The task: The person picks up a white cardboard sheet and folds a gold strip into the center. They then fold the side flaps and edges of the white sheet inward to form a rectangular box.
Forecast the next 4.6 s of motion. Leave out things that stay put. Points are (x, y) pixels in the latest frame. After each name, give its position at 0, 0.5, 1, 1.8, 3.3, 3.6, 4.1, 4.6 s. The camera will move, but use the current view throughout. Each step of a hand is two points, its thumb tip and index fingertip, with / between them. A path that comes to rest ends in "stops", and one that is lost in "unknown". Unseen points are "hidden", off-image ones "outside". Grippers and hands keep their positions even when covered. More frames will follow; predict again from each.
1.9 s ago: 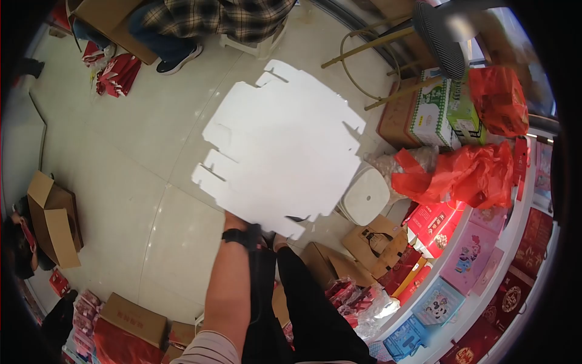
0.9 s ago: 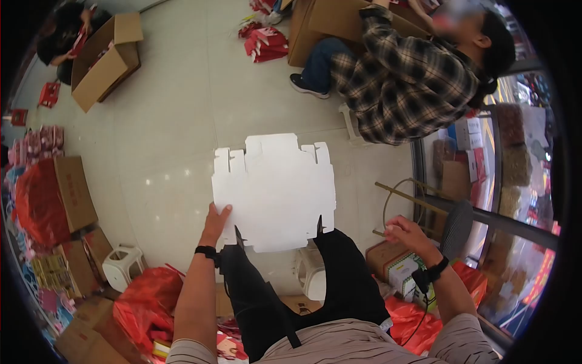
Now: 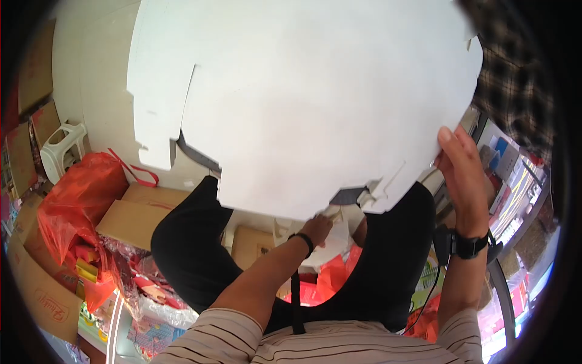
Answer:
white cardboard box blank with gold backing: (305, 96) (339, 53) (326, 54) (331, 110) (346, 224) (352, 247) (358, 233) (359, 199)
stack of flat white box blanks: (305, 105) (390, 74) (347, 144) (345, 212) hidden (330, 352) stops
small white plastic stool: (318, 241) (304, 212) (291, 200) (291, 200) hidden hidden hidden hidden
left hand: (323, 249)/(326, 230) (291, 220)/(287, 201) (266, 262)/(254, 252) (197, 128)/(178, 111) (282, 260)/(299, 253) (292, 274)/(291, 259) (306, 252)/(282, 237) (306, 223)/(284, 206)
right hand: (442, 129)/(423, 122) (444, 130)/(427, 118) (425, 128)/(433, 131) (441, 134)/(432, 110) (334, 262)/(349, 261) (351, 273)/(356, 262) (373, 261)/(379, 246) (374, 236)/(378, 225)

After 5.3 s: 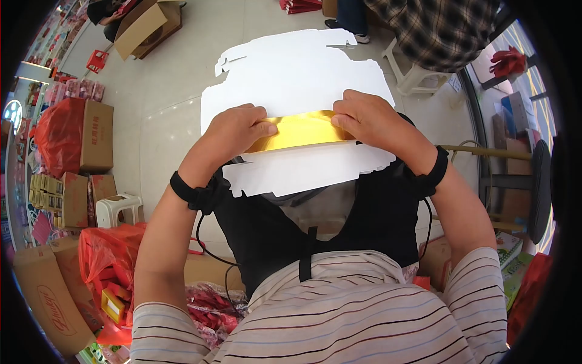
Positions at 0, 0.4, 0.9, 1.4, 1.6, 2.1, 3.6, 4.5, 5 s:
left hand: (276, 128)/(258, 129) (276, 123)/(263, 126) (282, 152)/(275, 123) (274, 131)/(262, 121) (274, 123)/(260, 123) (271, 119)/(261, 113) (300, 161)/(275, 137) (301, 143)/(284, 138) (286, 131)/(269, 130)
right hand: (336, 118)/(342, 122) (337, 117)/(345, 119) (336, 123)/(338, 122) (336, 123)/(343, 122) (341, 121)/(345, 113) (328, 144)/(330, 134) (344, 147)/(344, 126) (333, 131)/(332, 118) (328, 126)/(327, 115)

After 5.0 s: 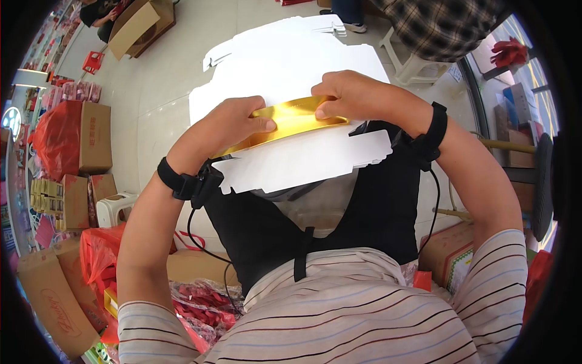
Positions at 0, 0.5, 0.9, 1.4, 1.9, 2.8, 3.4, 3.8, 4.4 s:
white cardboard box blank with gold backing: (285, 80) (288, 77) (287, 77) (285, 84) (288, 99) (288, 94) stops
left hand: (275, 125)/(257, 124) (274, 114)/(258, 116) (274, 112)/(256, 114) (288, 142)/(274, 132) (279, 188)/(294, 167) (290, 150)/(278, 149) (289, 148)/(271, 143) (278, 166)/(277, 145) (278, 165)/(281, 138)
right hand: (319, 118)/(319, 107) (318, 109)/(323, 105) (316, 106)/(324, 102) (328, 124)/(334, 116) (344, 171)/(334, 164) (329, 144)/(334, 139) (328, 145)/(333, 134) (328, 140)/(332, 125) (326, 154)/(324, 143)

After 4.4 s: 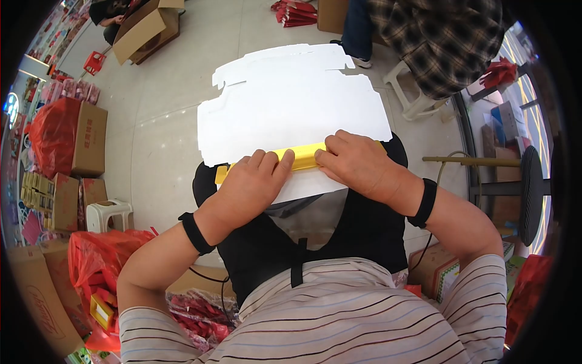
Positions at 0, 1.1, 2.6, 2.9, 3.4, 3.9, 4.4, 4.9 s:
left hand: (282, 179)/(287, 154) (278, 173)/(287, 149) (266, 170)/(267, 141) (262, 170)/(268, 143) (254, 179)/(267, 152) (266, 171)/(270, 160) (269, 158)/(267, 151) (270, 142)/(255, 133)
right hand: (327, 171)/(326, 160) (332, 168)/(324, 158) (326, 162)/(329, 159) (329, 166)/(329, 160) (351, 167)/(336, 155) (341, 156)/(335, 151) (341, 150)/(341, 146) (337, 135)/(336, 121)

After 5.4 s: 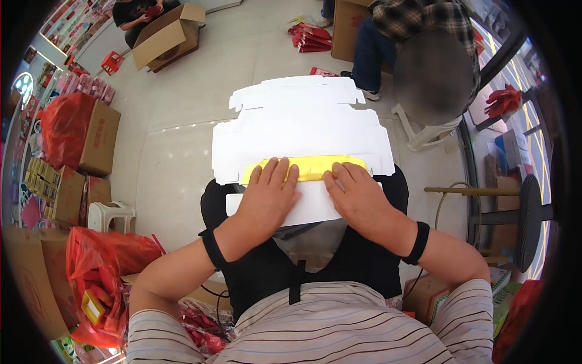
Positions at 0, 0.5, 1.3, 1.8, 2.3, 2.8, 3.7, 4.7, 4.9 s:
white cardboard box blank with gold backing: (302, 138) (303, 136) (305, 134) (305, 141) (299, 144) (282, 147) (279, 138) (285, 137) (286, 136)
left hand: (293, 195)/(293, 167) (293, 195)/(292, 168) (286, 179)/(296, 158) (282, 184)/(293, 164) (248, 157)/(264, 140) (283, 207)/(275, 194) (245, 188)/(251, 186) (273, 189)/(257, 192) (273, 186)/(253, 194)
right hand: (336, 198)/(330, 177) (351, 189)/(339, 166) (353, 177)/(343, 158) (343, 199)/(335, 182) (334, 227)/(318, 201) (323, 229)/(306, 206) (328, 189)/(320, 177) (312, 178)/(325, 178) (310, 176)/(326, 176)

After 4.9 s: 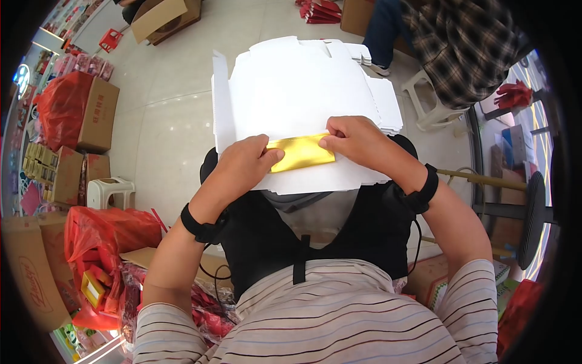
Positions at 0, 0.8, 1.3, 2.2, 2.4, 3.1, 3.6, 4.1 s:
white cardboard box blank with gold backing: (296, 98) (295, 99) (296, 98) (287, 92) (287, 91) (292, 90) (297, 87) (298, 86)
left hand: (282, 152)/(259, 160) (283, 159)/(259, 162) (283, 176)/(282, 150) (275, 138)/(270, 132) (274, 132)/(261, 120) (218, 71)/(251, 79) (295, 181)/(281, 137) (286, 146)/(276, 121)
right hand: (322, 142)/(339, 143) (320, 148)/(333, 144) (322, 165)/(325, 141) (323, 125)/(326, 114) (326, 124)/(330, 108) (328, 139)/(323, 135) (345, 148)/(327, 126) (369, 135)/(353, 119)

